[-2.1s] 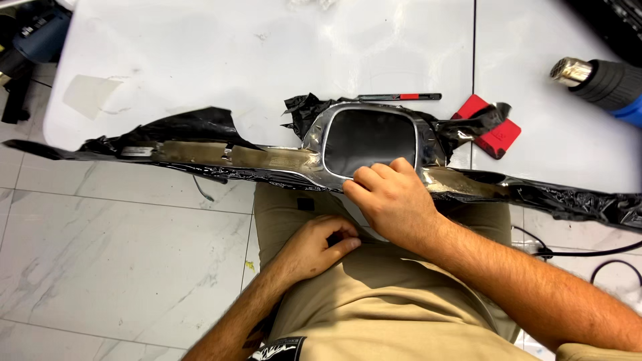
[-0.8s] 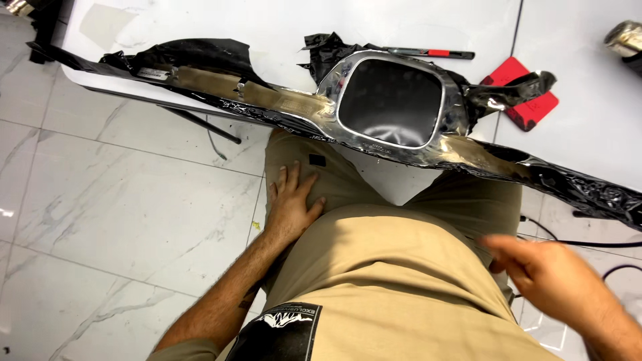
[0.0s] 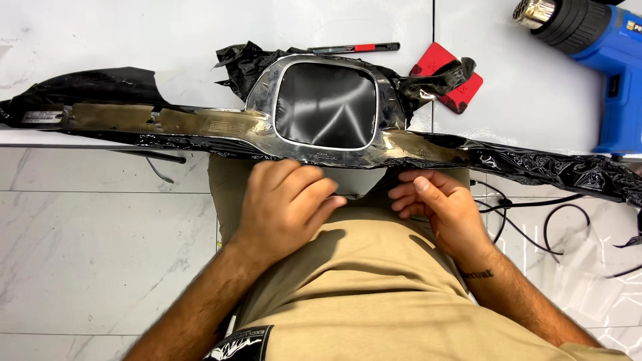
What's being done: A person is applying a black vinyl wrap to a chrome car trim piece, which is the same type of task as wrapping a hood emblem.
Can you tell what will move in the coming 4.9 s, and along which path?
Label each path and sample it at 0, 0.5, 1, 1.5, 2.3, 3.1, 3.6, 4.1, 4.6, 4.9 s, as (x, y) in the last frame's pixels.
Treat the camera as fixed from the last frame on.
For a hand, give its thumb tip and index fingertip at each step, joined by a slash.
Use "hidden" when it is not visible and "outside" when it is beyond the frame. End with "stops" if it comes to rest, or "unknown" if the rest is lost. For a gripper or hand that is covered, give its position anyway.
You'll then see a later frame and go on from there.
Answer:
chrome car trim with black vinyl wrap: (325, 106) (319, 107) (314, 108) (317, 107) (315, 108) (307, 108) (311, 109) (310, 106) stops
left hand: (341, 199)/(333, 185) (390, 169)/(386, 158) (382, 155)/(377, 159) (389, 147)/(379, 153) (400, 149)/(392, 155) (404, 158)/(402, 159) (434, 142)/(427, 139) (443, 132)/(438, 146) (438, 153)/(421, 147) (434, 166)/(428, 161)
right hand: (418, 182)/(401, 178) (424, 172)/(406, 171) (404, 173)/(390, 175) (452, 159)/(445, 153) (442, 161)/(445, 139) (423, 169)/(430, 145) (435, 166)/(442, 141) (443, 152)/(448, 126) (438, 159)/(441, 134) (423, 164)/(416, 159)

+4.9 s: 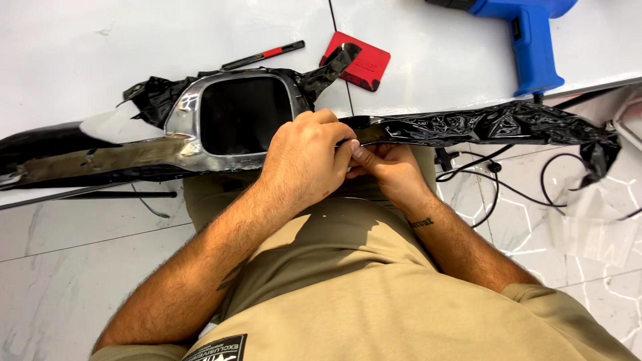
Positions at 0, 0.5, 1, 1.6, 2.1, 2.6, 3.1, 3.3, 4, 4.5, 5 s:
chrome car trim with black vinyl wrap: (246, 116) (241, 114) (239, 112) (240, 118) (240, 127) (235, 130) (245, 129) (213, 104) outside outside outside
black and red utility knife: (264, 55) (264, 55) (264, 55) (264, 55) (264, 55) (272, 51) (440, 195) (449, 184) (308, 74) (310, 54) (267, 75)
left hand: (352, 145)/(348, 142) (335, 141)/(332, 136) (296, 145)/(293, 142) (330, 142)/(317, 127) (327, 175)/(334, 178) (330, 188)/(328, 193) (328, 188)/(333, 194) (314, 171)/(318, 181) (224, 73)/(216, 53) (240, 59)/(243, 66) (234, 68)/(241, 75)
right hand: (352, 146)/(348, 143) (351, 164)/(343, 163) (365, 125)/(365, 107) (362, 123)/(362, 129) (362, 107)/(357, 105) (288, 54)/(294, 52) (432, 228)/(445, 226) (425, 211)/(444, 205) (300, 108)/(315, 97) (315, 81)/(325, 66) (266, 77)/(274, 73)

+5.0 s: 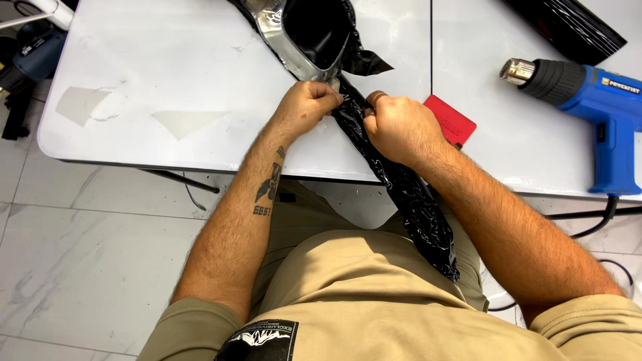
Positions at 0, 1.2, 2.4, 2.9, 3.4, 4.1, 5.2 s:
chrome car trim with black vinyl wrap: (316, 30) (314, 43) (313, 47) (318, 56) (322, 71) (345, 106) (312, 48)
black and red utility knife: (369, 112) (382, 141) (360, 109) (390, 154) (416, 190) (447, 214) (343, 80)
left hand: (340, 100)/(341, 106) (343, 95)/(327, 111) stops
right hand: (368, 114)/(372, 112) (391, 190)/(380, 131) (355, 102)/(347, 98) (383, 142)/(376, 137) (408, 175)/(400, 167) (437, 200)/(430, 189) (340, 78)/(340, 80)

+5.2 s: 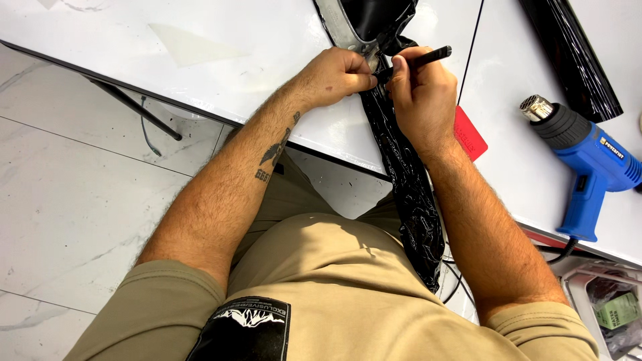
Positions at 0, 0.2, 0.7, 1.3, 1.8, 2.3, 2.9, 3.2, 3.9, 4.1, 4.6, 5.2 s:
chrome car trim with black vinyl wrap: (371, 16) (372, 17) (376, 14) (385, 17) (380, 19) (372, 21) (370, 37) (376, 37) (376, 33) (373, 32) (369, 29) (366, 27)
black and red utility knife: (411, 64) (411, 61) (508, 135) (453, 152) (464, 177) (439, 173) (449, 208) (462, 216) (460, 216) (462, 216) (457, 215) (438, 179)
left hand: (376, 81)/(364, 89) (376, 81)/(365, 89) (375, 87)/(366, 91) (377, 139)/(369, 131) (373, 140)/(362, 134) (367, 138)/(357, 130) (349, 136)/(338, 123) (351, 131)/(339, 122) (401, 136)/(394, 137) (392, 138)/(394, 133) (389, 145)/(390, 149) (394, 143)/(390, 148)
right hand: (399, 60)/(397, 63) (396, 56)/(396, 60) (481, 125)/(480, 118) (420, 171)/(426, 162) (446, 164)/(442, 146) (415, 156)/(410, 142) (429, 192)/(422, 180) (441, 202)/(435, 188) (443, 204)/(442, 184) (443, 203)/(442, 183) (438, 201)/(437, 181) (417, 165)/(411, 145)

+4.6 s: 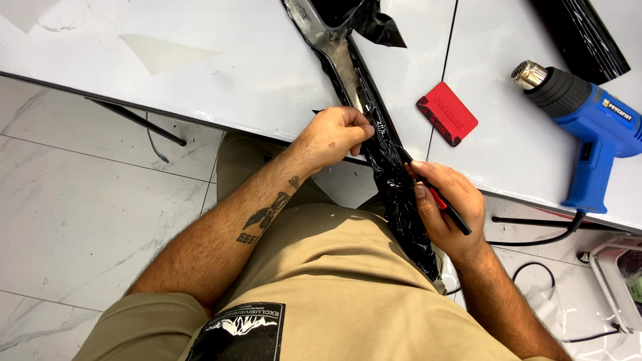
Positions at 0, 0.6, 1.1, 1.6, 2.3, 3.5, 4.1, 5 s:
chrome car trim with black vinyl wrap: (333, 12) (327, 11) (328, 14) (325, 20) (324, 26) (322, 22) (318, 21) (324, 18)
black and red utility knife: (437, 197) (413, 162) (407, 162) (408, 186) (434, 207) (392, 64) (349, 44) (445, 119)
left hand: (368, 130)/(372, 135) (371, 128)/(369, 134) (366, 132)/(368, 139) (363, 134)/(364, 142) (369, 128)/(359, 142) (367, 126)/(356, 139) (364, 130)/(351, 141) (363, 144)/(356, 140)
right hand: (417, 184)/(414, 163) (391, 148)/(383, 129) (387, 147)/(377, 130) (393, 170)/(382, 153) (413, 191)/(401, 175) (379, 73)/(382, 80) (348, 71)/(363, 72) (416, 114)/(415, 111)

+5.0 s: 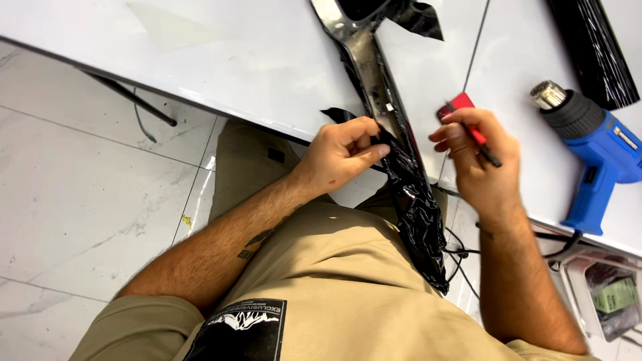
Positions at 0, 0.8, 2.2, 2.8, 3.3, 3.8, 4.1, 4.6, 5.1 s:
chrome car trim with black vinyl wrap: (358, 12) (373, 55) (377, 85) (383, 92) (376, 94) (374, 99) (375, 103) (382, 113) (384, 114)
black and red utility knife: (473, 133) (464, 228) (447, 196) (455, 232) (445, 229) (439, 233) (437, 237) (453, 257) (444, 250)
left hand: (382, 149)/(375, 144) (382, 136)/(373, 109) (392, 197)/(397, 200) (394, 200)/(400, 202) (390, 201)/(402, 197) (387, 201)/(401, 196) (385, 203)/(399, 197) (393, 202)/(407, 196) (393, 201)/(398, 202)
right hand: (443, 125)/(442, 121) (437, 221)/(451, 211) (417, 212)/(441, 181) (433, 220)/(434, 197) (428, 214)/(421, 198) (428, 220)/(418, 204) (427, 225)/(417, 206) (438, 248)/(441, 225) (428, 234)/(430, 219)

